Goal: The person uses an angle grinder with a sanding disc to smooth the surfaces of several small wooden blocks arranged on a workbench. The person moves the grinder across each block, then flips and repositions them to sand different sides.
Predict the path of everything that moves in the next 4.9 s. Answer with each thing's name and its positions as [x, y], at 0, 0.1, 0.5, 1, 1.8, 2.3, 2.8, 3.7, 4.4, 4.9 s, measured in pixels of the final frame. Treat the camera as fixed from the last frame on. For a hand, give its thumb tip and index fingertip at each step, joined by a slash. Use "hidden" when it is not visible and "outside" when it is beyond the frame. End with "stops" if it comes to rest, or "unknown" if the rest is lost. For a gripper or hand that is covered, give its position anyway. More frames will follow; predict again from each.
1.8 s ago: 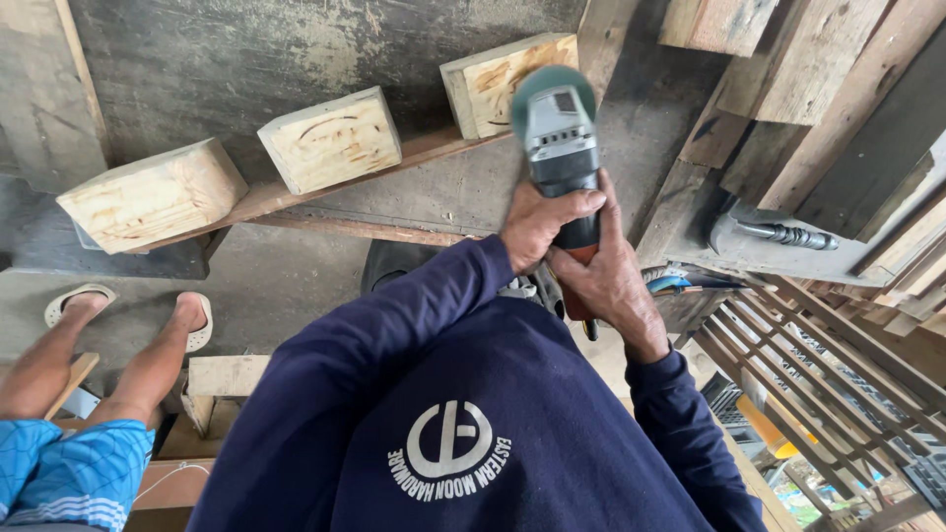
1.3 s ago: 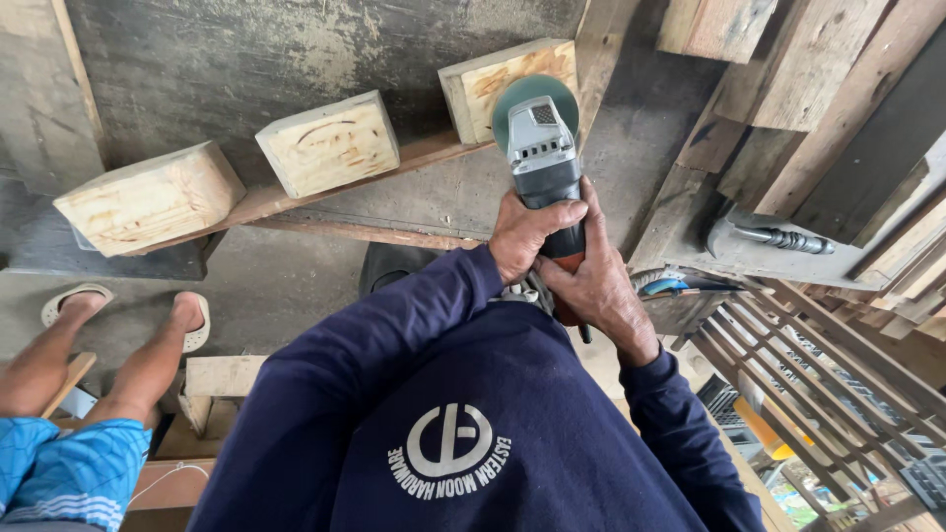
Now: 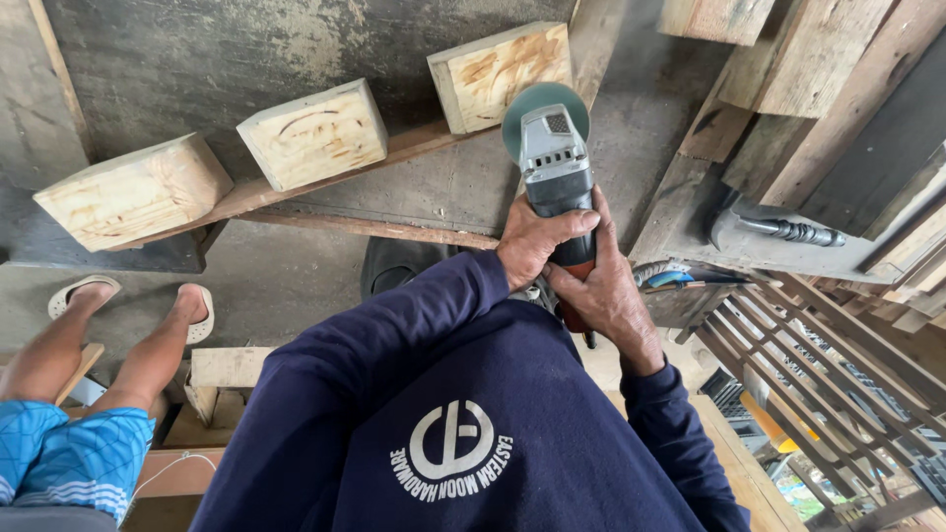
angle grinder with green sanding disc: [560, 195] [573, 192] [593, 183] [479, 199] [555, 175] [478, 199] [554, 167] [556, 161] [534, 166] [353, 220]
left hand: [591, 218]/[586, 195] [601, 217]/[599, 196] [621, 213]/[623, 188] [507, 222]/[510, 205] [586, 199]/[588, 179] [511, 218]/[513, 201] [585, 189]/[586, 168] [585, 180]/[584, 172] [566, 181]/[567, 165] [377, 232]/[381, 212]
right hand: [546, 266]/[603, 187] [556, 262]/[614, 183] [565, 257]/[623, 176] [467, 273]/[521, 190] [530, 246]/[586, 166] [474, 275]/[524, 184] [529, 239]/[588, 159] [537, 231]/[574, 169] [512, 235]/[547, 176] [371, 300]/[399, 207]

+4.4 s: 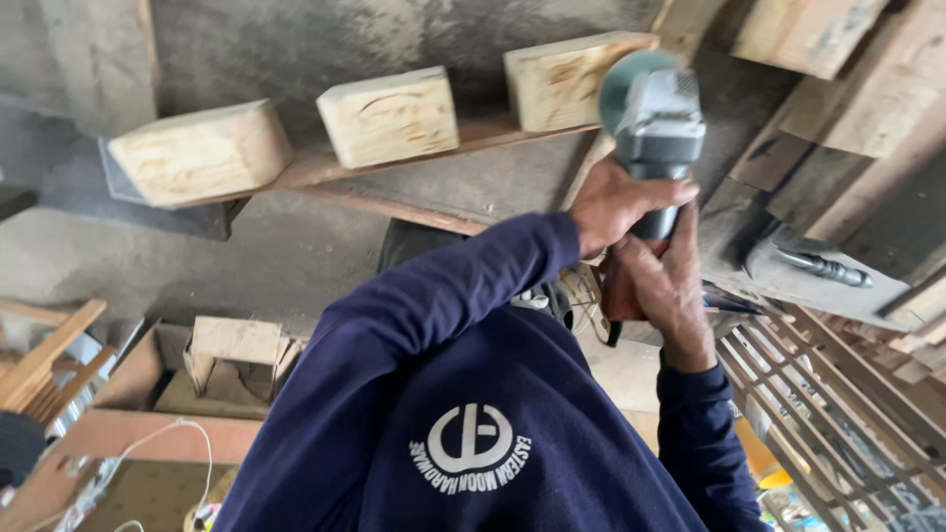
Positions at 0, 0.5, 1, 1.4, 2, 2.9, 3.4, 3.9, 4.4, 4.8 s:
angle grinder with green sanding disc: [650, 177] [465, 197] [445, 182] [424, 201] [399, 213] [425, 205] [441, 198] [528, 311] [536, 336] [525, 332]
wooden plank with three attached blocks: [390, 127] [390, 127] [390, 127] [390, 127] [390, 127] [390, 127] [390, 127] [390, 127] [390, 127] [347, 21]
left hand: [685, 197]/[681, 182] [495, 213]/[495, 195] [475, 205]/[477, 193] [453, 203]/[455, 189] [425, 202]/[429, 191] [455, 207]/[457, 195] [471, 225]/[471, 212] [545, 341]/[544, 306] [423, 252]/[400, 209] [372, 124]/outside
right hand: [618, 241]/[657, 189] [466, 279]/[508, 193] [452, 273]/[489, 187] [435, 272]/[464, 176] [412, 276]/[437, 181] [416, 272]/[465, 187] [434, 280]/[477, 212] [496, 358]/[542, 304] [507, 357]/[530, 327] [497, 349]/[523, 317]

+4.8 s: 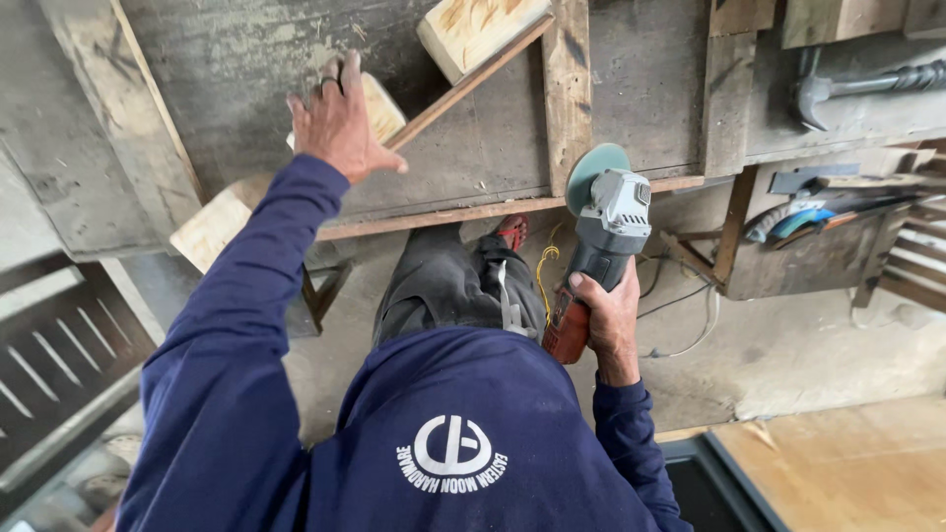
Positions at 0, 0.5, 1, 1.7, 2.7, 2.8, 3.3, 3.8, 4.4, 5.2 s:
angle grinder with green sanding disc: [600, 251] [607, 262] [622, 290] [632, 315] [582, 296] [580, 297] [580, 282] [577, 286] [582, 287] [583, 293]
wooden plank with three attached blocks: [367, 121] [355, 123] [373, 97] [401, 133] [438, 168] [441, 171] [440, 177] [431, 169] [421, 165] [417, 169]
left hand: [401, 165]/[343, 62] [382, 162]/[330, 77] [397, 152]/[399, 77] [520, 199]/[558, 121] [563, 189]/[544, 185] [564, 191]/[545, 189] [561, 199]/[541, 194] [556, 196]/[537, 192] [557, 178]/[537, 185] [550, 176]/[533, 184]
right hand: [578, 275]/[596, 244] [587, 276]/[602, 257] [603, 301]/[612, 283] [615, 334]/[620, 311] [589, 307]/[570, 285] [586, 305]/[568, 283] [581, 293]/[567, 270] [582, 292]/[566, 274] [583, 290]/[569, 276] [586, 293]/[568, 285]

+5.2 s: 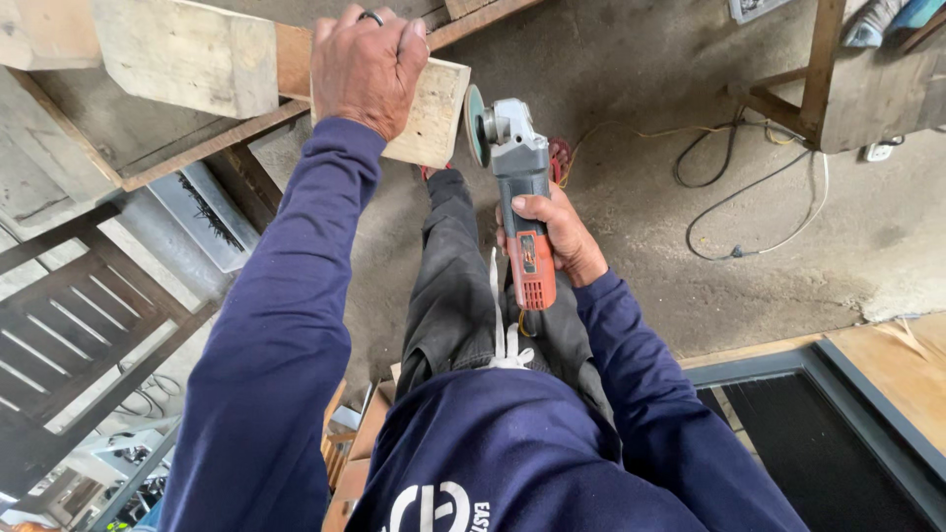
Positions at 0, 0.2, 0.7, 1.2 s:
angle grinder with green sanding disc: [522, 195] [521, 176] [519, 196] [515, 190]
left hand: [415, 24]/[406, 44] [417, 26]/[409, 48] [416, 19]/[410, 38] [424, 18]/[412, 22]
right hand: [519, 195]/[506, 186] [519, 192]/[506, 183] [511, 205]/[504, 184] [506, 217]/[502, 192]

